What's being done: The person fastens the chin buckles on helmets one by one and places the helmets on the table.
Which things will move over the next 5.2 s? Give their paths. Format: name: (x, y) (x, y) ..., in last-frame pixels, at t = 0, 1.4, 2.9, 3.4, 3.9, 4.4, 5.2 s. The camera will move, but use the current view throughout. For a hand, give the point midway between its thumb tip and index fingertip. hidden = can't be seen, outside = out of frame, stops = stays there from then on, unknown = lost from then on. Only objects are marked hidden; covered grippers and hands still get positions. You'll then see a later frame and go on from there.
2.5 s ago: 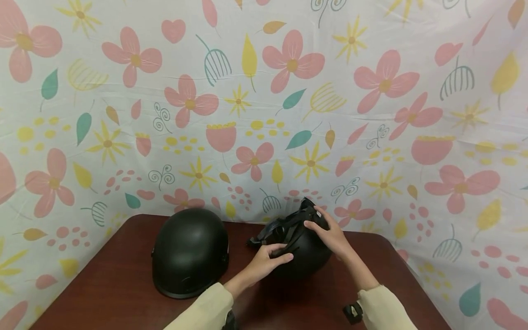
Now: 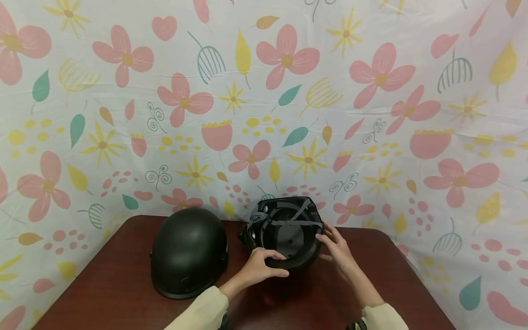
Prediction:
black helmet with gray straps and red buckle: (287, 235) (292, 238) stops
left hand: (297, 266) (274, 241) (267, 237) (268, 238) (270, 238) (267, 239) (257, 229)
right hand: (330, 227) (335, 235) (330, 225) (296, 210) (267, 219) (268, 226) (280, 227)

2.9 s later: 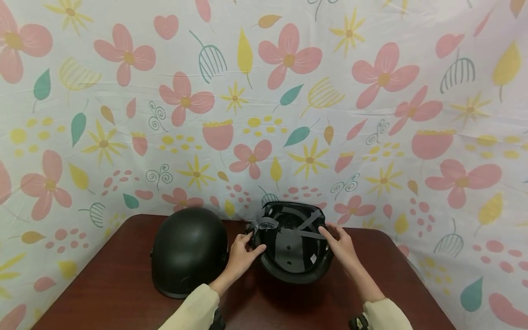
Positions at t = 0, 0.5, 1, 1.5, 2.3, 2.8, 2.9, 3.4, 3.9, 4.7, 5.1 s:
left hand: (268, 237) (269, 238) (271, 238) (268, 239) (258, 229) (251, 222) (252, 223) (258, 225) (261, 230) (250, 227) (247, 227)
right hand: (331, 225) (297, 210) (268, 219) (269, 226) (281, 227) (284, 226) (285, 226) (284, 225) (285, 225) (291, 225) (287, 222)

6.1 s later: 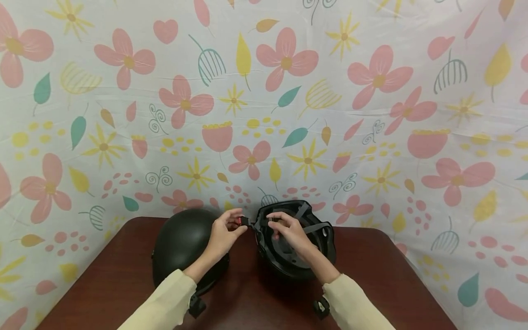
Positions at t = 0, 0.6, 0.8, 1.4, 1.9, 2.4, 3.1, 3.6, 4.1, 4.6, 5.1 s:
left hand: (254, 218) (267, 220) (268, 221) (268, 225) (269, 227) (271, 227) (270, 228) (275, 226) (279, 229) (277, 237) (279, 239)
right hand: (277, 219) (273, 209) (273, 210) (275, 219) (275, 223) (274, 223) (270, 225) (276, 222) (284, 225) (292, 229) (298, 234)

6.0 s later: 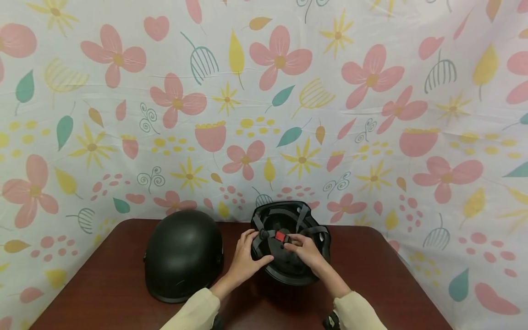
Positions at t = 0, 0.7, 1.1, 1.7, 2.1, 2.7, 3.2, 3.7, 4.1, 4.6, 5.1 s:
black helmet with gray straps and red buckle: (290, 243) (288, 241) (289, 241) (289, 241) (284, 243) (278, 243) stops
left hand: (274, 243) (274, 242) (274, 241) (273, 241) (267, 238) (258, 233) (256, 229) (259, 230) stops
right hand: (294, 241) (304, 232) (320, 221) (329, 226) (324, 231) (318, 238) (319, 239) (320, 241) (317, 244) (317, 248) (312, 252)

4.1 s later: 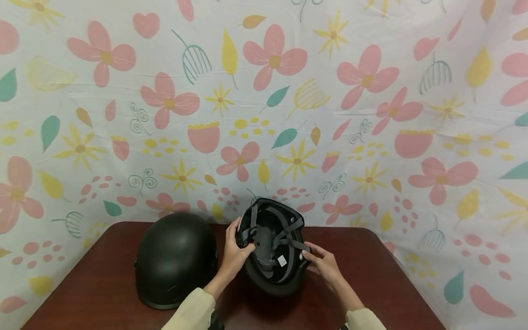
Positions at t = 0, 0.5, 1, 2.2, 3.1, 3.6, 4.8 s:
left hand: (256, 230) (259, 231) (257, 233) (260, 235) (259, 234) (262, 234) (270, 239)
right hand: (313, 246) (312, 251) (308, 254) (306, 255) (300, 221) (282, 203) (291, 206)

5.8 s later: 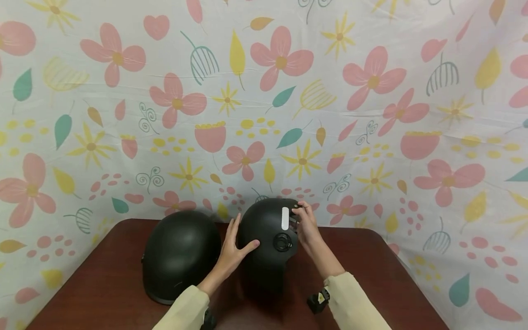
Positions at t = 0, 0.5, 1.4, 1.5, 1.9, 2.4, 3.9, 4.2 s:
left hand: (257, 226) (260, 225) (266, 225) (268, 225) (268, 225) (276, 226) (261, 229) (264, 232)
right hand: (304, 207) (307, 210) (310, 214) (312, 215) (312, 213) (298, 212) (297, 218) (300, 220)

